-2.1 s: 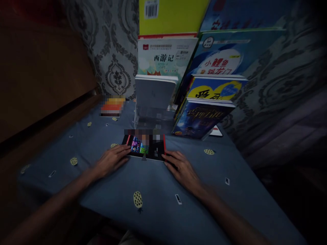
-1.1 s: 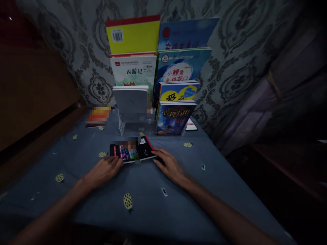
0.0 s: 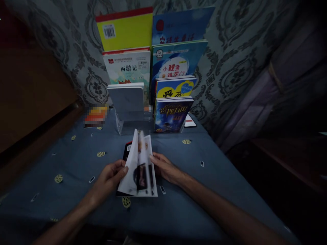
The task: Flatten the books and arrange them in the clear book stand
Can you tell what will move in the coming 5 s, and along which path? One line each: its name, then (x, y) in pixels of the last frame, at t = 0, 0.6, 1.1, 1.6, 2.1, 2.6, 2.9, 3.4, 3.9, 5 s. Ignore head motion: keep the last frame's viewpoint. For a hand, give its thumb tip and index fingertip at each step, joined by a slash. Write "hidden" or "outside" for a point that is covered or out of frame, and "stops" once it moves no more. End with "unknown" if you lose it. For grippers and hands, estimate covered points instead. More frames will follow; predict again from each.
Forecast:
red folk culture book with black back cover: (137, 167) (137, 167) (131, 156) (132, 163) (131, 162) (131, 162) (130, 161) (129, 160) (128, 153) (128, 153)
left hand: (131, 167)/(128, 173) (125, 160)/(121, 150) (111, 162)/(121, 154) (119, 169)/(124, 160) (119, 162)/(123, 154) (128, 152)/(132, 146) (143, 177)/(150, 167) (145, 185)/(150, 170) (142, 174)/(147, 163) (127, 151)/(130, 144)
right hand: (149, 156)/(141, 157) (146, 163)/(141, 156) (142, 154)/(132, 148) (133, 159)/(121, 158) (140, 148)/(136, 143) (142, 147)/(136, 141) (141, 147)/(136, 141) (140, 147)/(134, 141) (140, 143)/(134, 139) (144, 154)/(134, 152)

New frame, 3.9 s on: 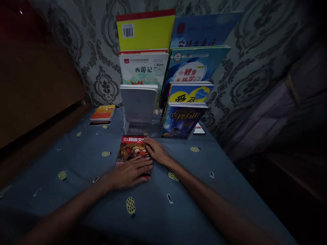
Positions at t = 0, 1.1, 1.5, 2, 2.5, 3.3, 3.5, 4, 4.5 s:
left hand: (148, 180)/(154, 169) (133, 154)/(136, 147) (127, 148)/(129, 144) (146, 143)/(150, 140) (143, 162)/(149, 154) (139, 177)/(146, 171) (139, 178)/(146, 170) (116, 180)/(124, 171) (134, 170)/(138, 167)
right hand: (147, 147)/(140, 142) (151, 159)/(141, 155) (151, 159)/(141, 155) (151, 159)/(142, 156) (156, 161)/(143, 158) (145, 150)/(141, 143) (148, 167)/(140, 158) (150, 182)/(140, 176) (150, 181)/(141, 175)

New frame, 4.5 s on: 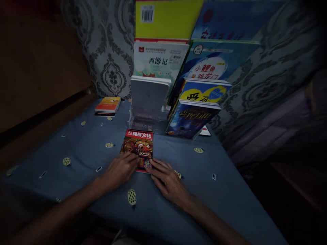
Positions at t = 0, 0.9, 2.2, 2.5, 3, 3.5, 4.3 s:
red folk culture book with black back cover: (137, 150) (140, 151) (155, 90) (153, 94) (153, 95) (150, 98) (149, 100)
left hand: (137, 164)/(141, 161) (131, 130)/(133, 131) (138, 79)/(134, 64) (141, 80)/(134, 72) (142, 83)/(141, 62) (139, 84)/(143, 69) (136, 84)/(136, 75)
right hand: (153, 176)/(144, 169) (149, 146)/(152, 137) (170, 90)/(173, 77) (168, 93)/(176, 76) (165, 94)/(181, 74) (165, 94)/(170, 75) (162, 96)/(167, 81)

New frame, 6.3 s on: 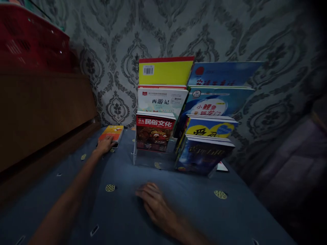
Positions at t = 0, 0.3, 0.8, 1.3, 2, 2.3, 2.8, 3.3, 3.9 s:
left hand: (115, 142)/(114, 138) (115, 142)/(115, 140) (114, 141)/(116, 140) (120, 132)/(122, 128) (168, 124)/(168, 110) (170, 124)/(167, 110) (138, 120)/(134, 109) (114, 143)/(116, 141) (114, 140)/(115, 139)
right hand: (146, 201)/(133, 195) (145, 201)/(133, 196) (143, 202)/(134, 199) (144, 204)/(137, 201) (141, 206)/(139, 202) (139, 206)/(140, 208) (143, 204)/(139, 204) (144, 200)/(136, 201) (143, 199)/(135, 199)

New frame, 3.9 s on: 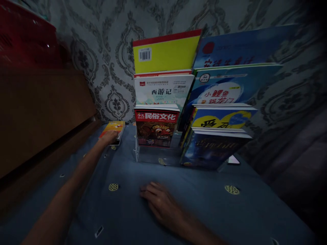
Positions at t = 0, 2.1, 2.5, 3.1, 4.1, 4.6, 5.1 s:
orange and yellow book: (112, 131) (120, 217) (149, 234) (157, 236) (157, 232) (157, 234) (162, 241)
left hand: (115, 138)/(117, 137) (112, 181)/(115, 176) (131, 186)/(135, 175) (138, 186)/(142, 179) (135, 185)/(139, 177) (154, 191)/(159, 182) (170, 227)/(180, 213)
right hand: (148, 199)/(139, 199) (145, 197)/(141, 183) (157, 204)/(152, 186) (159, 199)/(151, 184) (164, 192)/(160, 175) (171, 186)/(164, 170) (171, 185)/(163, 171)

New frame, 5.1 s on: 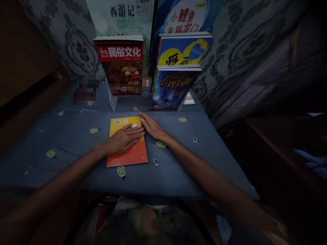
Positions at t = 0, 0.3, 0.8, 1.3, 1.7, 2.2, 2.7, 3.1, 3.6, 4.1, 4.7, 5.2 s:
orange and yellow book: (127, 141) (127, 140) (126, 141) (134, 140) (134, 140) (135, 141) (133, 141) (132, 148) (133, 151) (133, 149) (130, 127) (128, 142)
left hand: (138, 140)/(146, 134) (140, 162)/(152, 156) (134, 165)/(150, 162) (115, 159)/(127, 151) (118, 159)/(121, 140) (119, 149)/(121, 133) (127, 141)/(124, 128) (136, 135)/(128, 129) (136, 135)/(129, 131) (134, 129)/(134, 127) (109, 129)/(113, 124) (114, 136)/(121, 133)
right hand: (141, 119)/(136, 112) (140, 119)/(136, 114) (140, 123)/(136, 117) (161, 137)/(157, 133) (162, 140)/(157, 135) (128, 138)/(123, 130) (147, 131)/(145, 121) (148, 133)/(146, 122) (147, 135)/(145, 123) (151, 132)/(151, 124) (156, 135)/(147, 130) (134, 141)/(121, 136)

